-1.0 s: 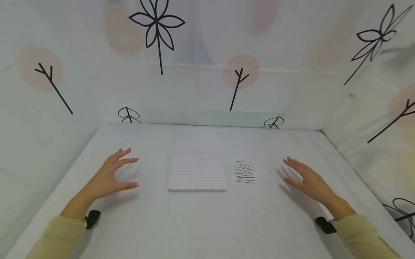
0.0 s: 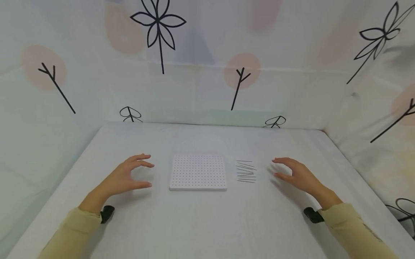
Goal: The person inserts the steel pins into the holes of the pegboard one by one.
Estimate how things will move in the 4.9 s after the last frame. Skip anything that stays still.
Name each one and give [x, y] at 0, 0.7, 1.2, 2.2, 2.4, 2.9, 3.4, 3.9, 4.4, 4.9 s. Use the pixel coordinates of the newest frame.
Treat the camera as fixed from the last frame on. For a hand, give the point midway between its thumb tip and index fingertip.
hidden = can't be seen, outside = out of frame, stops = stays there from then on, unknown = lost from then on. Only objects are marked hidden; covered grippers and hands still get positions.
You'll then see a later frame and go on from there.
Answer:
left hand: [157, 177] [165, 182] [171, 185] [175, 188] stops
right hand: [281, 170] [274, 167] [270, 165] [257, 162] [253, 161] [248, 161] [247, 161] [248, 160] [249, 154] [245, 154]

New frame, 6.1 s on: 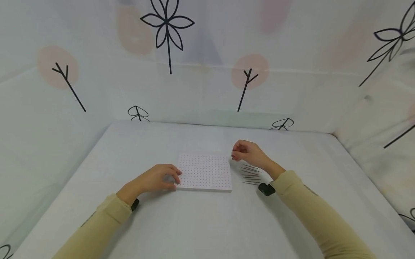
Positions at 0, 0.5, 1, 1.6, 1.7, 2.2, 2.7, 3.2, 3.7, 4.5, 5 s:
thin steel pin: [232, 156] [226, 155] [219, 153] [210, 156] [208, 158] [205, 164] [204, 168] stops
right hand: [238, 154] [232, 152] [225, 151] [216, 155] [215, 156] [212, 163] [212, 165] [212, 167] [210, 170] [215, 170] [224, 170]

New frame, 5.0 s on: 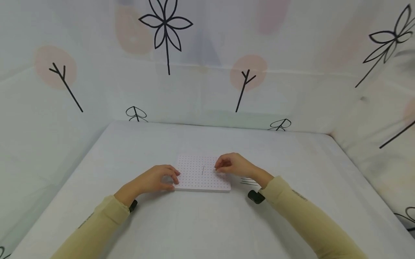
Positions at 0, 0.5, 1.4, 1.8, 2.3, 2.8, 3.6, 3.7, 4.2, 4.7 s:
right hand: [222, 171] [230, 171] [247, 172] [251, 172] [253, 171] [255, 166] [255, 167] [255, 167] [256, 165] [254, 163]

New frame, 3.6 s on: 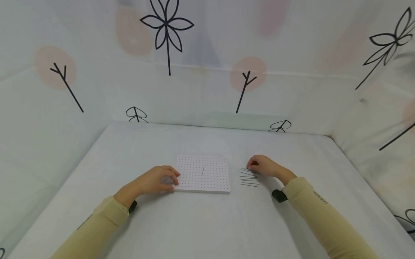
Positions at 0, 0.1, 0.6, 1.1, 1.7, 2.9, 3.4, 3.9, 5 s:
thin steel pin: [249, 168] [249, 168] [249, 166] [247, 163] [241, 164] [224, 168] [218, 169] [210, 171] [205, 172]
right hand: [255, 168] [255, 168] [256, 166] [254, 164] [247, 165] [230, 167] [224, 169] [216, 171] [214, 172]

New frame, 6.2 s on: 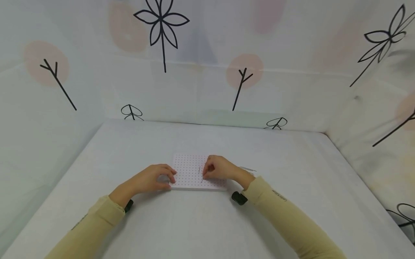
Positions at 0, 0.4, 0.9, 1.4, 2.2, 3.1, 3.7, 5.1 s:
thin steel pin: [204, 179] [206, 181] [208, 184] [206, 182] [203, 170] stops
right hand: [209, 178] [212, 185] [214, 190] [213, 186] [211, 169] [209, 167] [210, 170] [233, 172]

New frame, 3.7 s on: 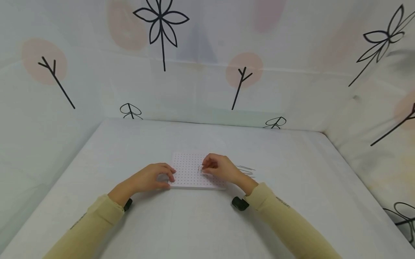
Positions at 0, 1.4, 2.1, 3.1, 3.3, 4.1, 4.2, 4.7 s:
thin steel pin: [246, 168] [246, 168] [246, 168] [246, 168] [244, 166] [244, 167] [244, 167] [240, 162]
right hand: [209, 170] [232, 171] [242, 170] [251, 166] [251, 167] [251, 167] [251, 166] [246, 162]

